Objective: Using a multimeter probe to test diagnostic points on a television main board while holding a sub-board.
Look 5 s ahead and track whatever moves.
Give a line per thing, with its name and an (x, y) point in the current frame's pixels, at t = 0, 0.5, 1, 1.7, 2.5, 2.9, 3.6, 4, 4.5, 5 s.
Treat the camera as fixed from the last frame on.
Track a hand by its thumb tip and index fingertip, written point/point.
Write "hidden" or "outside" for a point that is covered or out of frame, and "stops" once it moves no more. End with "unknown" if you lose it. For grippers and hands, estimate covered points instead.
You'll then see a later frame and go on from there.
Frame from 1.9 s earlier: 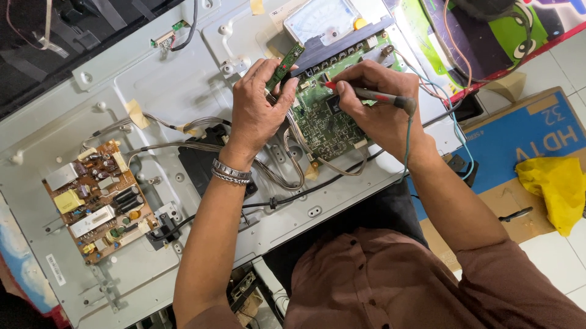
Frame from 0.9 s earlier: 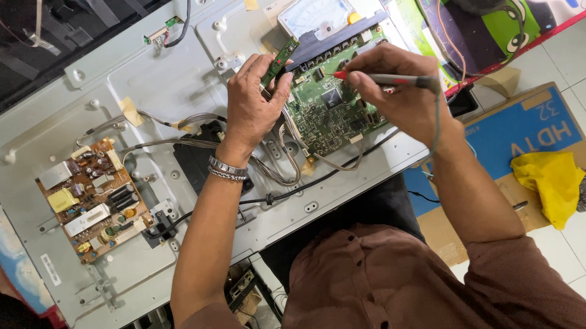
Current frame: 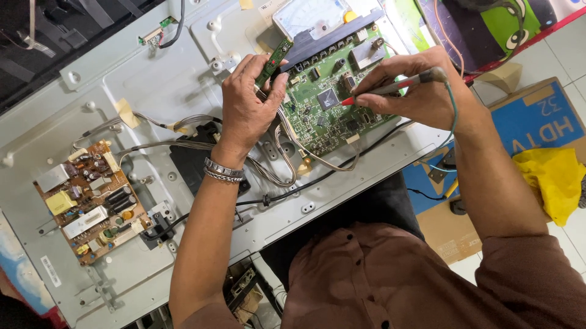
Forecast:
red and gray multimeter probe: (395, 87) (386, 88) (364, 83) stops
right hand: (363, 108)/(355, 92) (348, 88)/(345, 79) (331, 86)/(329, 71) (329, 83)/(328, 71) stops

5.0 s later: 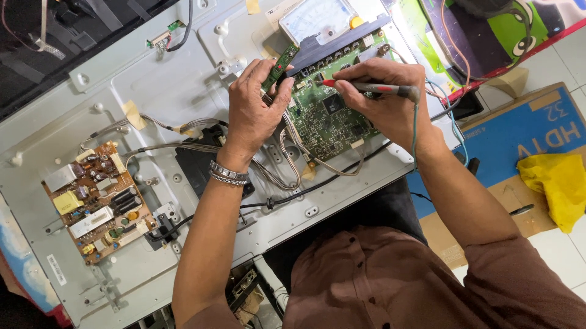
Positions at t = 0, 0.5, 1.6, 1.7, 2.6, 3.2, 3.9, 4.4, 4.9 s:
red and gray multimeter probe: (371, 88) (371, 87) (348, 137) stops
right hand: (335, 85)/(336, 77) (340, 90)/(337, 75) (324, 158)/(326, 105) (324, 157)/(326, 105) (325, 154)/(326, 105) (326, 152)/(326, 105) stops

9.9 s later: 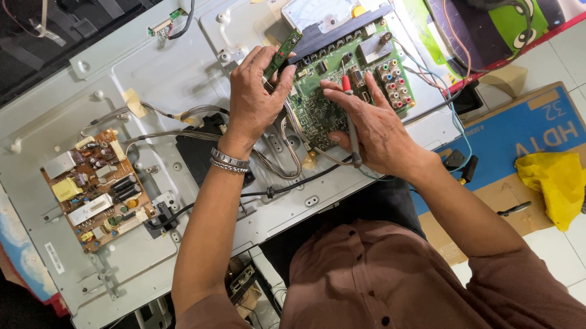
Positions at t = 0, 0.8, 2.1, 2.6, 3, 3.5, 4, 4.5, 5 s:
red and gray multimeter probe: (352, 122) (383, 112) (345, 123) (346, 122) (347, 123) (408, 84) (393, 74) (389, 72) (386, 74)
narrow green sub-board: (283, 53) (330, 31) (278, 54) stops
left hand: (293, 64)/(292, 57) (335, 46)/(330, 30) (286, 67)/(282, 55) (287, 66)/(284, 56) (287, 66)/(284, 57) stops
right hand: (331, 131)/(327, 92) (362, 120)/(366, 80) (325, 134)/(321, 94) (326, 134)/(322, 94) (327, 133)/(323, 95) (391, 81)/(375, 51) (366, 85)/(355, 71) (357, 79)/(351, 73) (360, 83)/(352, 71)

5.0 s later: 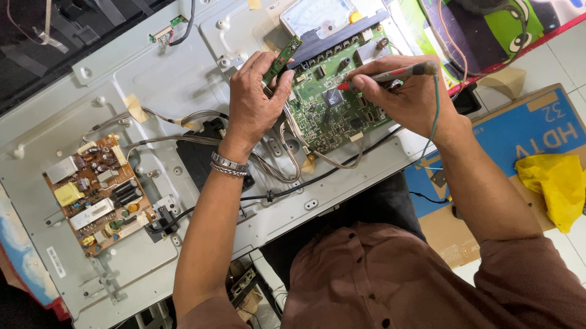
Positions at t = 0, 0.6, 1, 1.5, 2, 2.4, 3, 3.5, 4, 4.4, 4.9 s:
red and gray multimeter probe: (388, 77) (393, 76) (397, 74) (400, 76) (399, 78) (398, 80) (395, 79) (392, 79) (390, 80) (392, 81) (398, 79)
right hand: (362, 86)/(355, 75) (364, 83)/(357, 75) (367, 75)/(361, 74) (369, 73)/(362, 73) (368, 73)/(361, 74) (367, 74)/(361, 75) (364, 73)/(357, 76) (360, 82)/(354, 76) (359, 87)/(354, 77) (359, 81)/(355, 79) (365, 75)/(364, 77)

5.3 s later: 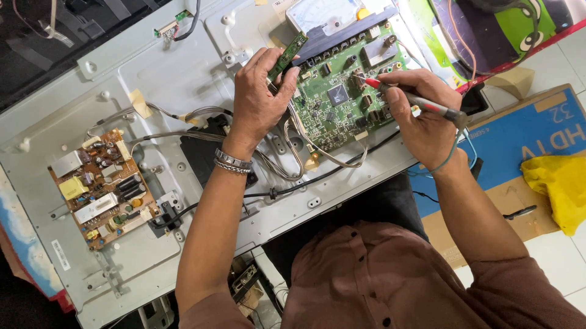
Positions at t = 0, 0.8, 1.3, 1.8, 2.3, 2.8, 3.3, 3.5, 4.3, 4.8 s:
red and gray multimeter probe: (416, 101) (414, 84) (414, 79) (412, 80) (410, 84) (385, 102) (381, 103) stops
right hand: (392, 94)/(386, 78) (389, 88)/(385, 71) (386, 91)/(377, 80) (383, 91)/(375, 81) (379, 88)/(372, 82) (358, 104)/(352, 89) (354, 105)/(348, 90) stops

